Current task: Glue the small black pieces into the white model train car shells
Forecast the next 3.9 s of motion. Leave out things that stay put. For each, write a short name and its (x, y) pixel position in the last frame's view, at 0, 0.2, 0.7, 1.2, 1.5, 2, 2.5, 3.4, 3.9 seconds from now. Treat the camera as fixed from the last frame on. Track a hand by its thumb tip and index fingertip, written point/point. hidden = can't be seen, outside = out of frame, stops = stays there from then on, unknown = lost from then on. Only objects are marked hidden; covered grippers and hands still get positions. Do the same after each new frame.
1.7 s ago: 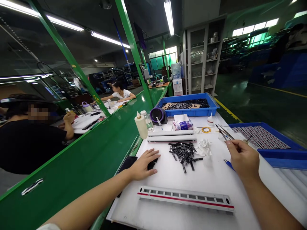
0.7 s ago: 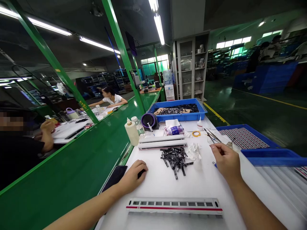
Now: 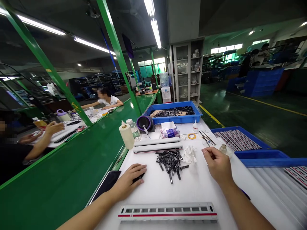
thin glue applicator stick: (201, 149) (200, 149) (200, 149) (198, 149) (196, 150) stops
left hand: (142, 180)/(147, 169) (141, 178)/(144, 176) (142, 180)/(144, 175) (140, 176)/(140, 178) (139, 180)/(146, 174) (139, 182)/(141, 185) (140, 179)/(142, 183) (143, 177)/(140, 182) (142, 179)/(140, 184)
right hand: (204, 151)/(203, 154) (203, 151)/(202, 155) (203, 150)/(203, 155) (201, 151)/(201, 156) (199, 151)/(199, 156) (198, 151)/(199, 157) stops

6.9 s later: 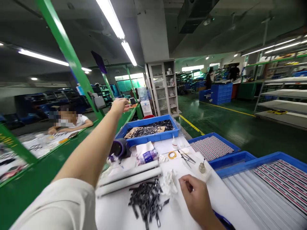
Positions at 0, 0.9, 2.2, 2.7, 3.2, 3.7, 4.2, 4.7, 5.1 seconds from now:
left hand: (131, 100)/(131, 100) outside outside outside outside outside outside outside outside

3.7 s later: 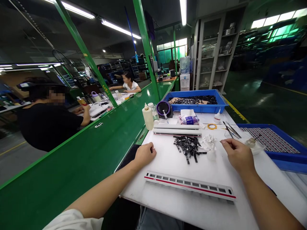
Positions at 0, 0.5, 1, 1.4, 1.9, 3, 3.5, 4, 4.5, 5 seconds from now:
thin glue applicator stick: (219, 141) (219, 141) (219, 141) (218, 141) (219, 142) hidden hidden hidden (219, 138) (243, 173)
left hand: (153, 150)/(152, 151) (152, 150)/(152, 152) (154, 150)/(153, 153) (153, 151)/(151, 156) (155, 145)/(148, 151) (184, 53)/(184, 58) unknown
right hand: (222, 141)/(222, 145) (222, 142)/(222, 145) (222, 141)/(222, 145) (221, 141)/(222, 144) (221, 142)/(222, 145) (217, 140)/(215, 146) (214, 142)/(213, 146) (214, 140)/(213, 144) (222, 139)/(220, 145) (247, 174)/(240, 174)

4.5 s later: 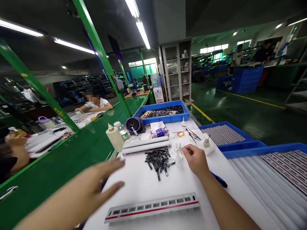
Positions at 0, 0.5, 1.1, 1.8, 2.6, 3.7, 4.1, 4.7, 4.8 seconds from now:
white train car shell with red stripe: (153, 208) (150, 210) (149, 211) (133, 195) (140, 199) stops
crumpled white tissue: (176, 151) (176, 151) (176, 151) (176, 151) (176, 151) (184, 146) (183, 151) (167, 138) (173, 144)
thin glue applicator stick: (181, 148) (201, 176) (196, 193) (198, 151) hidden hidden hidden (177, 153) (177, 153)
left hand: (126, 176)/(131, 156) (153, 209)/(156, 193) (154, 206)/(157, 195) (138, 188)/(141, 182) (161, 165)/(163, 160) (182, 150)/(186, 154) (181, 147)/(182, 157) (160, 131)/(163, 137) (165, 138)/(167, 146)
right hand: (183, 148)/(184, 154) (202, 177)/(200, 179) (197, 197)/(196, 185) (192, 153)/(195, 143) (179, 164)/(180, 161) (181, 156)/(178, 160) (179, 159)/(178, 165) (177, 162)/(175, 166) (177, 162)/(176, 166)

